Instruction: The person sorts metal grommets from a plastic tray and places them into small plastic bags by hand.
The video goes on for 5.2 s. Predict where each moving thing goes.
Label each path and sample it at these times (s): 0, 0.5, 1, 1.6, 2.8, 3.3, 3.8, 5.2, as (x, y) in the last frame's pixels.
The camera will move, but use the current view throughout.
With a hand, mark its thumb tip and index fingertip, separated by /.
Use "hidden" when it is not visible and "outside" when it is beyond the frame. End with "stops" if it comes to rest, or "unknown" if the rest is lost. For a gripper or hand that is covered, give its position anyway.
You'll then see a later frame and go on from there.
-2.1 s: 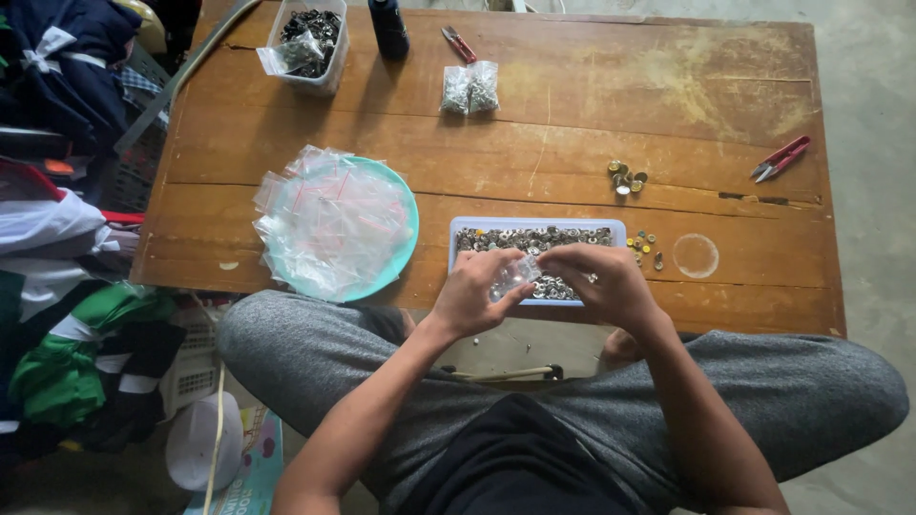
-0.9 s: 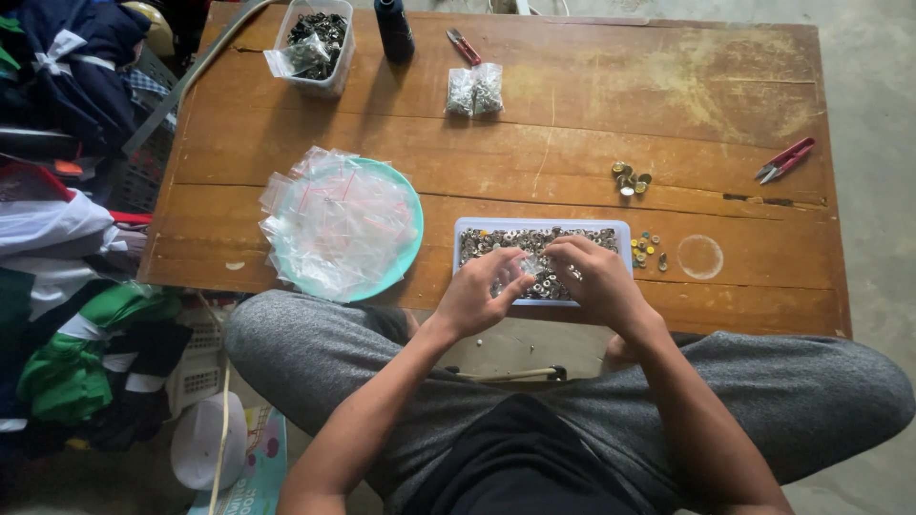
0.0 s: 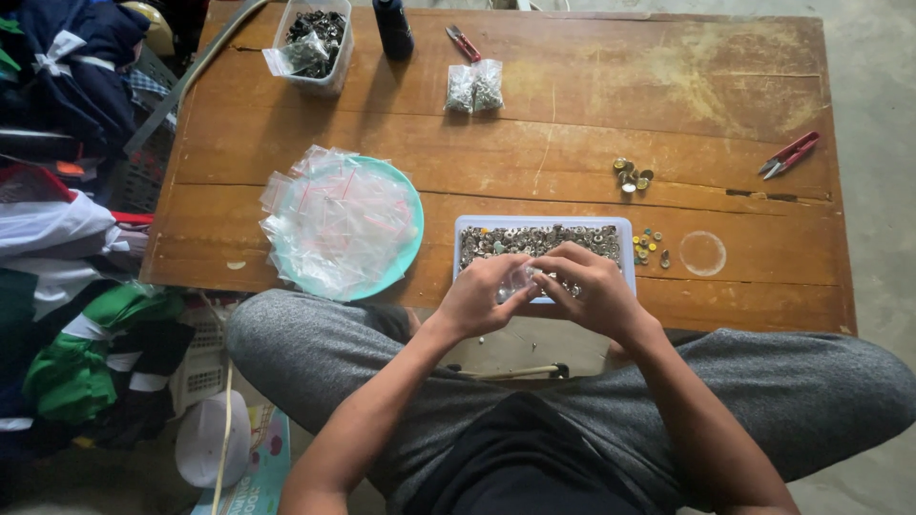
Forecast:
left hand: (538, 290)/(536, 259) (540, 292)/(537, 260) (533, 283)/(529, 259) (529, 272)/(523, 247) (538, 286)/(531, 256) stops
right hand: (538, 275)/(531, 265) (544, 265)/(535, 261) (555, 260)/(550, 241) (529, 293)/(533, 270) (550, 266)/(538, 259) (543, 294)/(534, 263) (558, 264)/(542, 249) (556, 257)/(540, 252)

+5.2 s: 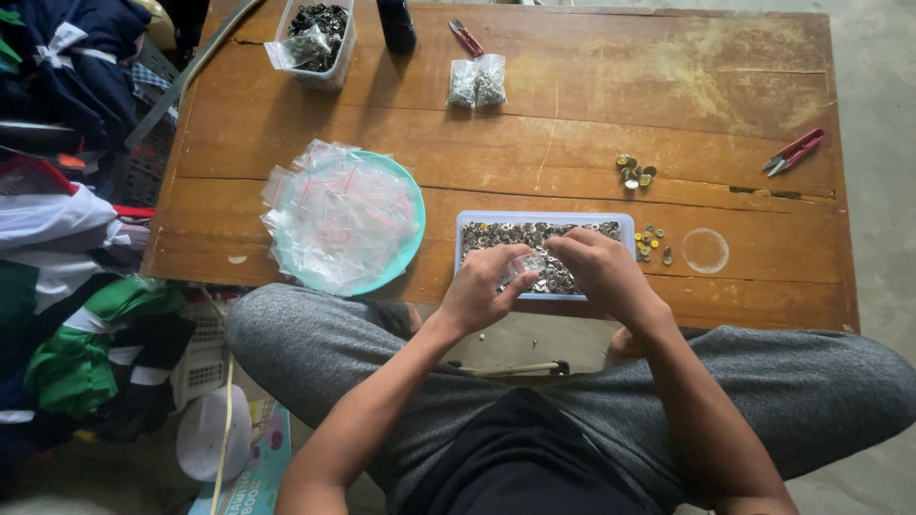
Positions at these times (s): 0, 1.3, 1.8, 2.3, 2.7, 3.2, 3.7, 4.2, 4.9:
small clear plastic zip bag: (521, 269) (521, 270) (505, 252) (506, 254) (507, 256) (523, 267) (513, 257) (493, 247) (498, 249)
left hand: (534, 278)/(532, 253) (536, 275)/(535, 251) (520, 251)/(521, 236) (522, 255)/(522, 240) (523, 256)/(523, 241) (536, 274)/(535, 249) (532, 261)/(531, 244) (508, 238)/(508, 233) (513, 240)/(513, 234)
right hand: (558, 253)/(542, 248) (550, 258)/(542, 252) (541, 281)/(527, 255) (566, 257)/(543, 245) (560, 258)/(548, 247) (553, 255)/(538, 249) (555, 247)/(537, 233) (519, 276)/(514, 267) (546, 263)/(536, 250)

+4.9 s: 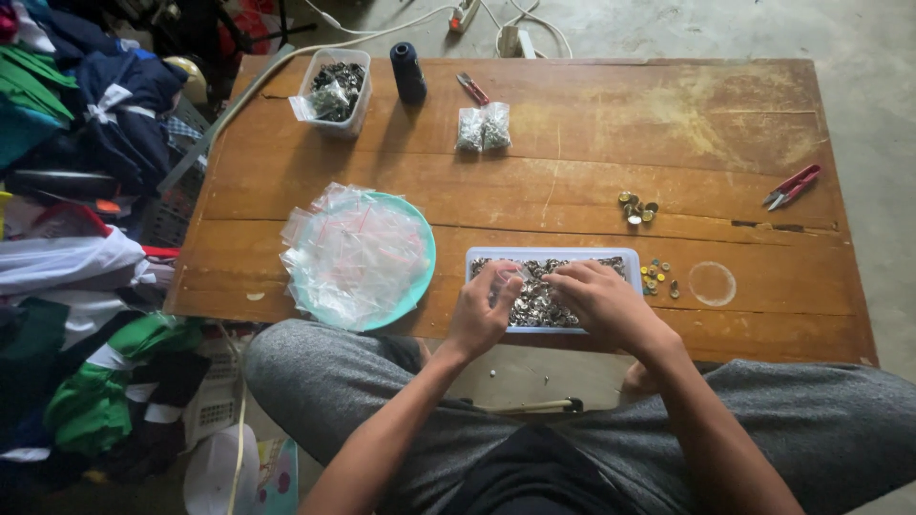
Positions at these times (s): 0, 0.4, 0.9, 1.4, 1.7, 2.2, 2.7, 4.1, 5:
small clear plastic zip bag: (507, 283) (527, 297) (528, 297) (520, 290) (523, 292) (521, 292) (522, 296) (532, 295) (532, 297)
left hand: (521, 275)/(522, 269) (541, 304)/(539, 282) (544, 303)/(541, 283) (536, 291)/(531, 279) (539, 294)/(535, 279) (540, 294)/(536, 282) (542, 295)/(537, 282) (545, 303)/(542, 286) (545, 303)/(541, 287)
right hand: (554, 297)/(544, 285) (556, 292)/(545, 287) (561, 288)/(550, 280) (556, 304)/(537, 281) (575, 292)/(541, 272) (571, 292)/(551, 284) (559, 277)/(550, 267) (553, 315)/(555, 275) (564, 285)/(547, 273)

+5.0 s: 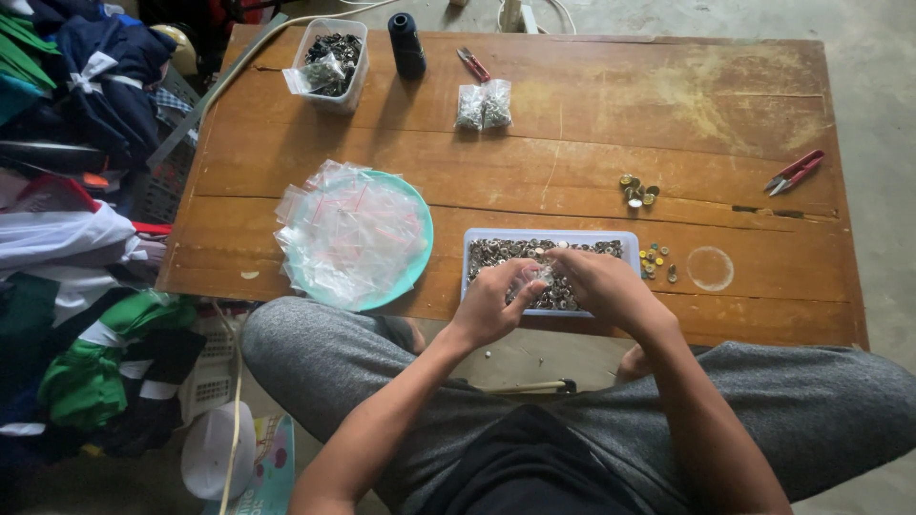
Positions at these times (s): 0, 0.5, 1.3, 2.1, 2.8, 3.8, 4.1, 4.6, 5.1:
right hand: (563, 268)/(546, 256) (566, 268)/(555, 263) (544, 270)/(527, 236) (568, 271)/(567, 258) (557, 276)/(550, 273) (545, 277)/(536, 266) (559, 279)/(558, 250) (555, 295)/(555, 285) (563, 276)/(558, 273)

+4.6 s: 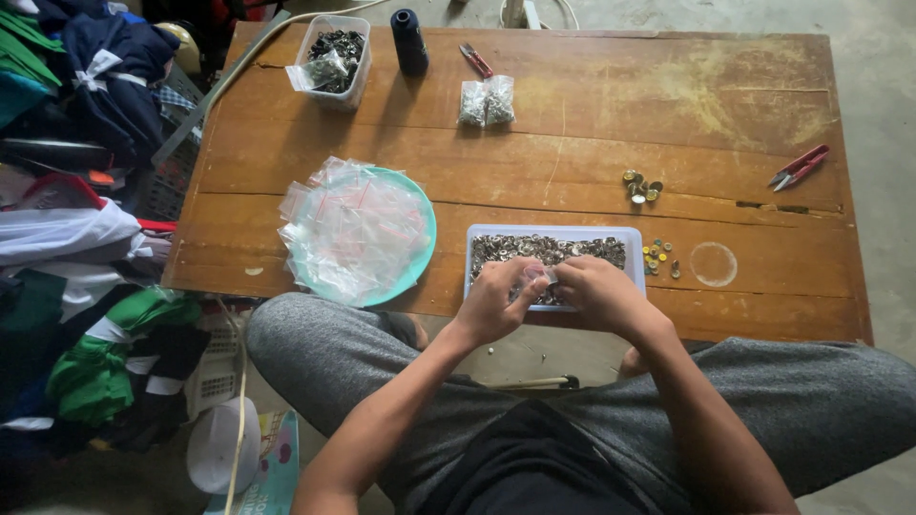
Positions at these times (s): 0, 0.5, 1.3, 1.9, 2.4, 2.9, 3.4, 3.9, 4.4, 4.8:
right hand: (558, 291)/(558, 280) (566, 271)/(561, 268) (553, 265)/(549, 257) (563, 261)/(556, 253) (549, 310)/(559, 286) (562, 275)/(548, 271) (566, 259)/(548, 245) (545, 288)/(538, 265) (555, 279)/(540, 273) (565, 271)/(548, 260)

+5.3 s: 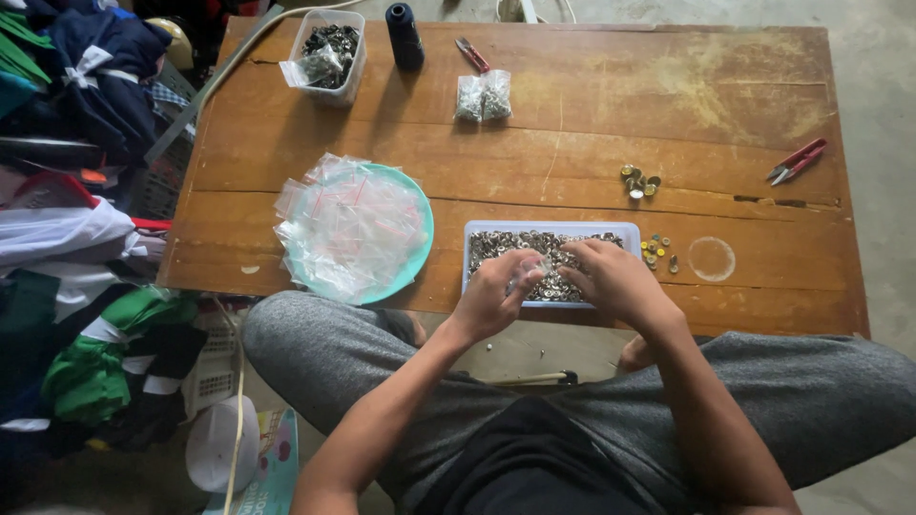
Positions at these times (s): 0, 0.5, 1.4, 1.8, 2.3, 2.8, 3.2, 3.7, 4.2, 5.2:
right hand: (564, 272)/(559, 248) (566, 279)/(557, 271) (561, 263)/(560, 264) (556, 255)/(553, 252) (548, 269)/(540, 257) (559, 272)/(542, 260) (562, 271)/(542, 261) (567, 258)/(560, 242) (536, 307)/(536, 271) (543, 264)/(536, 259)

